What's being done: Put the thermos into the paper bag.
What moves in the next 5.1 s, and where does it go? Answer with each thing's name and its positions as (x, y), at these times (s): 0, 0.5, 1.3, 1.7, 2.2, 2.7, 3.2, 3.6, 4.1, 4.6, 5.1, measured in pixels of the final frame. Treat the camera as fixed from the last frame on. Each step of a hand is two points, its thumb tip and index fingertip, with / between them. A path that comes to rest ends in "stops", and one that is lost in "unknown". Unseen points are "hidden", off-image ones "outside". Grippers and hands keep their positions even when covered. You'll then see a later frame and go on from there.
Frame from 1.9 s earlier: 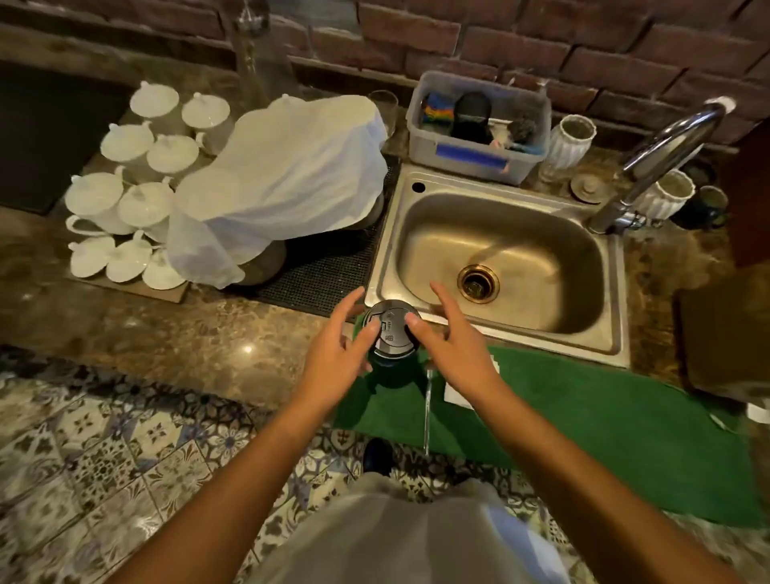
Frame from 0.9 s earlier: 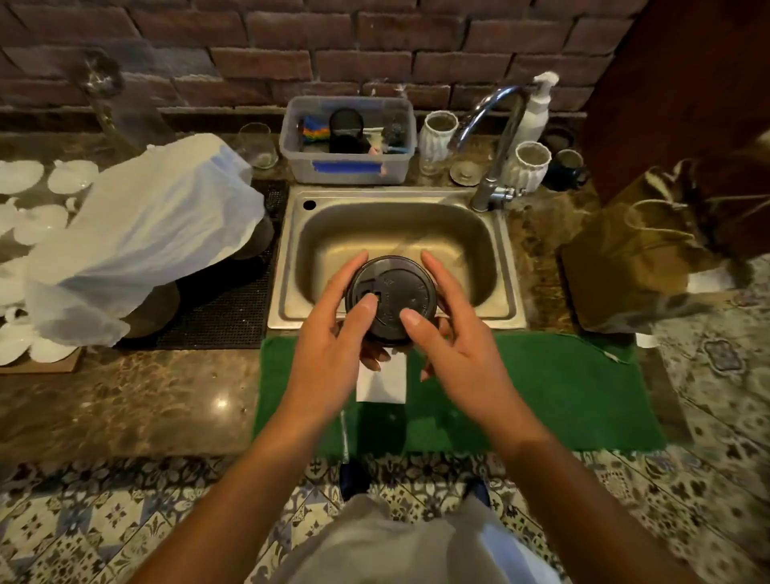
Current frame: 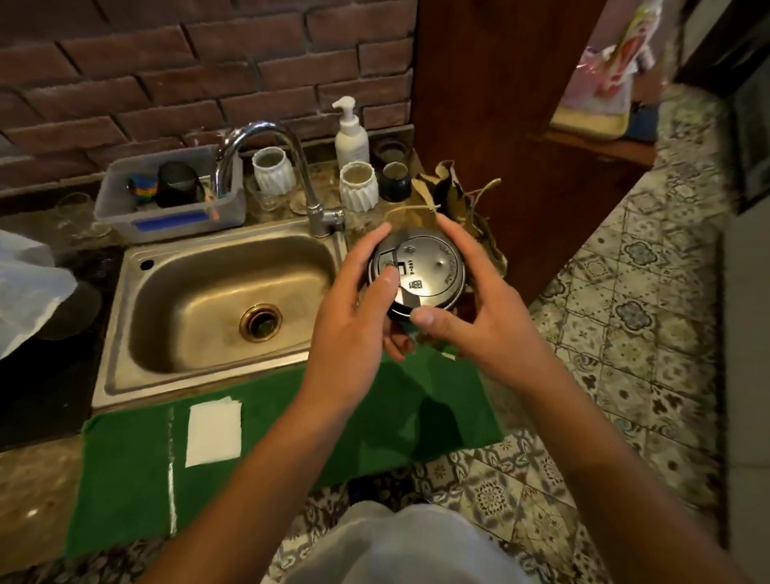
dark thermos cup with black lid: (415, 277) (538, 145) (488, 135) (481, 173) (461, 200) (443, 222) (432, 228) (424, 235) (430, 235) stops
brown paper bag: (455, 223) (455, 223) (455, 266) (457, 266) (453, 275) (457, 271) (459, 271) (452, 275) (452, 276) (450, 260) (450, 260)
left hand: (387, 271)/(388, 224) (432, 144)/(426, 113) (445, 235)/(406, 200) (421, 233)/(421, 216) (410, 240)/(407, 219) (412, 243)/(405, 218) (419, 242)/(412, 210) (403, 247)/(384, 217) (412, 243)/(390, 211) (408, 227)/(368, 202) (231, 320)/(176, 304)
right hand: (408, 314)/(438, 217) (564, 131)/(560, 73) (501, 114)/(502, 83) (488, 182)/(474, 130) (466, 211)/(461, 166) (445, 244)/(442, 194) (441, 246)/(443, 208) (429, 257)/(435, 219) (426, 247)/(439, 217) (430, 203)/(422, 159) (282, 272)/(277, 225)

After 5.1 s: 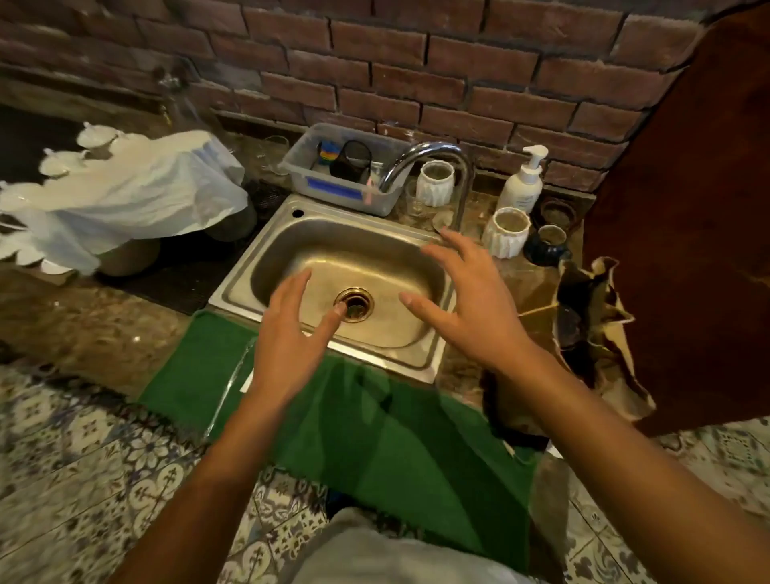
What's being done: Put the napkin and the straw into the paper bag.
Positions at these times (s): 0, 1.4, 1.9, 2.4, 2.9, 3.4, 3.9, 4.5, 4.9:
white paper napkin: (248, 383) (286, 383) (302, 340) (405, 285) (686, 277) (615, 292) (577, 333) (555, 377) (554, 372)
straw in clear wrapper: (230, 387) (234, 362) (221, 357) (325, 271) (539, 285) (526, 310) (523, 319) stops
brown paper bag: (577, 355) (577, 355) (577, 355) (577, 355) (577, 355) (560, 373) stops
left hand: (339, 305)/(307, 266) (234, 372)/(230, 370) (233, 339)/(233, 316) (338, 263)/(348, 230) (568, 279)/(557, 253) (558, 322)/(532, 280) (541, 318)/(536, 285) (537, 324)/(534, 290) (534, 323)/(531, 288)
right hand: (404, 291)/(422, 243) (280, 382)/(303, 363) (304, 339)/(306, 330) (414, 286)/(419, 254) (710, 293)/(748, 244) (633, 303)/(651, 259) (603, 339)/(590, 303) (576, 379)/(570, 381) (575, 381)/(573, 383)

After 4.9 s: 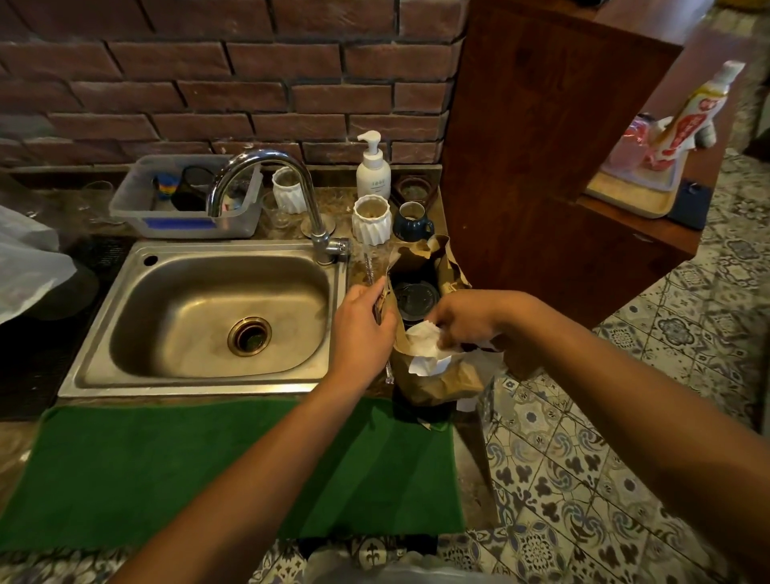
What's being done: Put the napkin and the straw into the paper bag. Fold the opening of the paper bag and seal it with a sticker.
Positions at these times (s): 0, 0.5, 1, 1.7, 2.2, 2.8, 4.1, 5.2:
straw in clear wrapper: (377, 307) (379, 305) (370, 273) (453, 256) (432, 326) hidden hidden hidden
brown paper bag: (436, 340) (437, 338) (443, 338) (443, 338) (435, 342) (435, 336) (340, 411) (339, 429)
left hand: (391, 303)/(380, 271) (391, 306)/(382, 271) (399, 300)/(379, 250) (433, 321)/(384, 258) (408, 325)/(372, 258) (381, 307)/(375, 251) (324, 387)/(289, 331) (302, 363)/(302, 350)
right hand: (443, 343)/(444, 346) (434, 333)/(421, 313) (410, 237)/(410, 237) (453, 224)/(450, 226) (419, 323)/(423, 313) (436, 308)/(459, 282) (370, 415)/(360, 358) (384, 394)/(414, 339)

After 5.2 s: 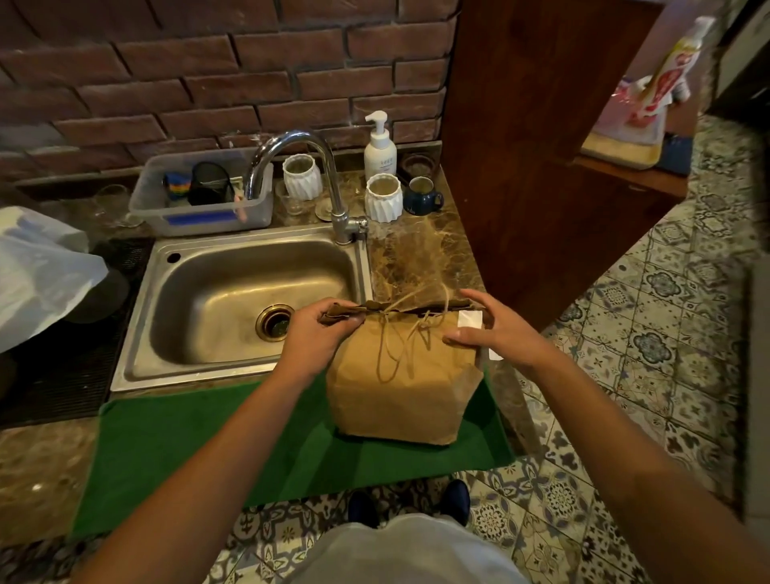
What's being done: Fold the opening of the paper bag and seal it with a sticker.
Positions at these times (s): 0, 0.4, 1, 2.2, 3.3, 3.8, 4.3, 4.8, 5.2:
brown paper bag: (403, 373) (401, 374) (410, 391) (406, 378) (401, 372) (400, 367) (398, 370) (402, 366) (405, 370)
left hand: (362, 320)/(361, 307) (356, 314)/(356, 307) (357, 339)/(360, 327) (370, 331)/(367, 339) (393, 326)/(371, 338) (398, 327)/(388, 329) (397, 316)/(388, 324) (386, 326)/(375, 328) (387, 323)/(377, 326)
right hand: (444, 334)/(455, 291) (444, 327)/(445, 318) (459, 331)/(447, 312) (385, 323)/(391, 339) (394, 328)/(400, 327) (407, 320)/(404, 325) (396, 317)/(400, 315) (439, 317)/(443, 319) (414, 331)/(423, 332)

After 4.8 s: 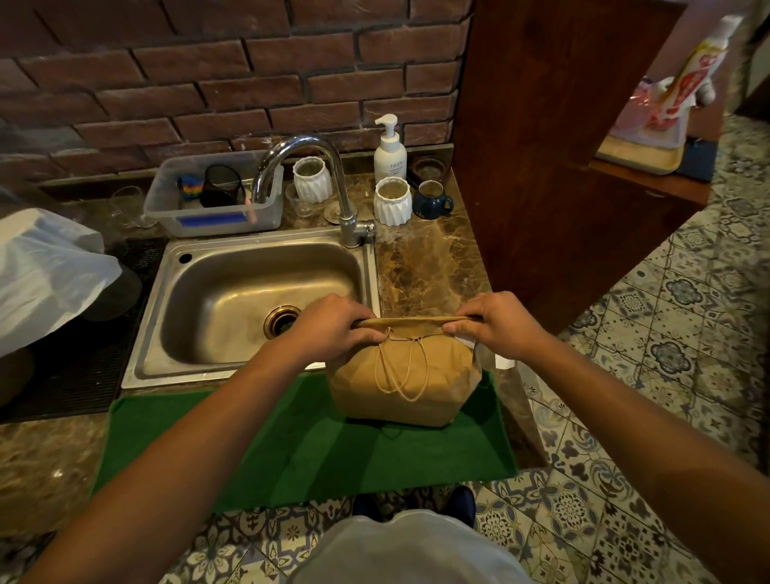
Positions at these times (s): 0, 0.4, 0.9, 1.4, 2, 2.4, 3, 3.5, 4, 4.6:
brown paper bag: (404, 374) (407, 379) (412, 383) (406, 383) (414, 375) (410, 375) (410, 376) (398, 390) (396, 396) (393, 396)
small white sticker: (504, 362) (504, 362) (504, 362) (504, 362) (504, 362) (505, 361) (516, 296) (398, 340) (394, 342) (391, 331)
left hand: (388, 333)/(377, 335) (389, 331)/(379, 333) (396, 342)/(386, 347) (381, 333)/(375, 342) stops
right hand: (443, 325)/(447, 327) (417, 339)/(426, 340) (409, 348)/(416, 346) (419, 323)/(423, 303) (522, 354)/(532, 373) (501, 355)/(520, 373) (522, 297)/(524, 299) (399, 328)/(404, 327) (392, 330)/(402, 327) (395, 327)/(411, 307)

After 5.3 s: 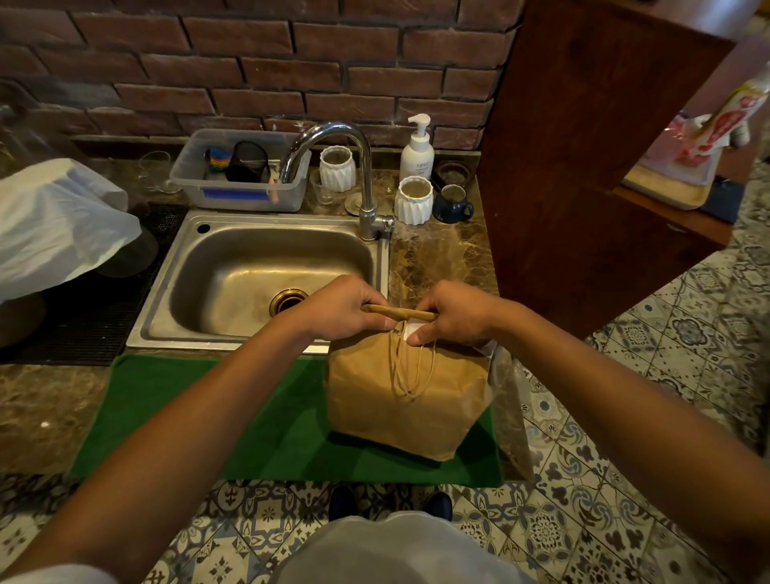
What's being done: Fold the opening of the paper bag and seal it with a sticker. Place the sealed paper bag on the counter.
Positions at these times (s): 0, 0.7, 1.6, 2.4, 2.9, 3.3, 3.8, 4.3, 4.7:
brown paper bag: (407, 385) (408, 388) (408, 384) (405, 384) (418, 365) (475, 359) (608, 381) outside outside
small white sticker: (413, 330) (415, 334) (410, 332) (414, 334) (421, 316) (493, 306) (648, 336) outside hidden
left hand: (393, 324)/(398, 326) (395, 325)/(399, 328) (397, 327)/(398, 330) (394, 325)/(398, 329) (398, 311)/(404, 310) (433, 287)/(436, 289) (569, 296)/(574, 308) outside outside
right hand: (406, 342)/(416, 338) (417, 340)/(429, 339) (401, 338)/(411, 341) (417, 339)/(429, 343) (475, 325)/(475, 327) (546, 320)/(538, 318) (718, 364)/(705, 362) outside unknown

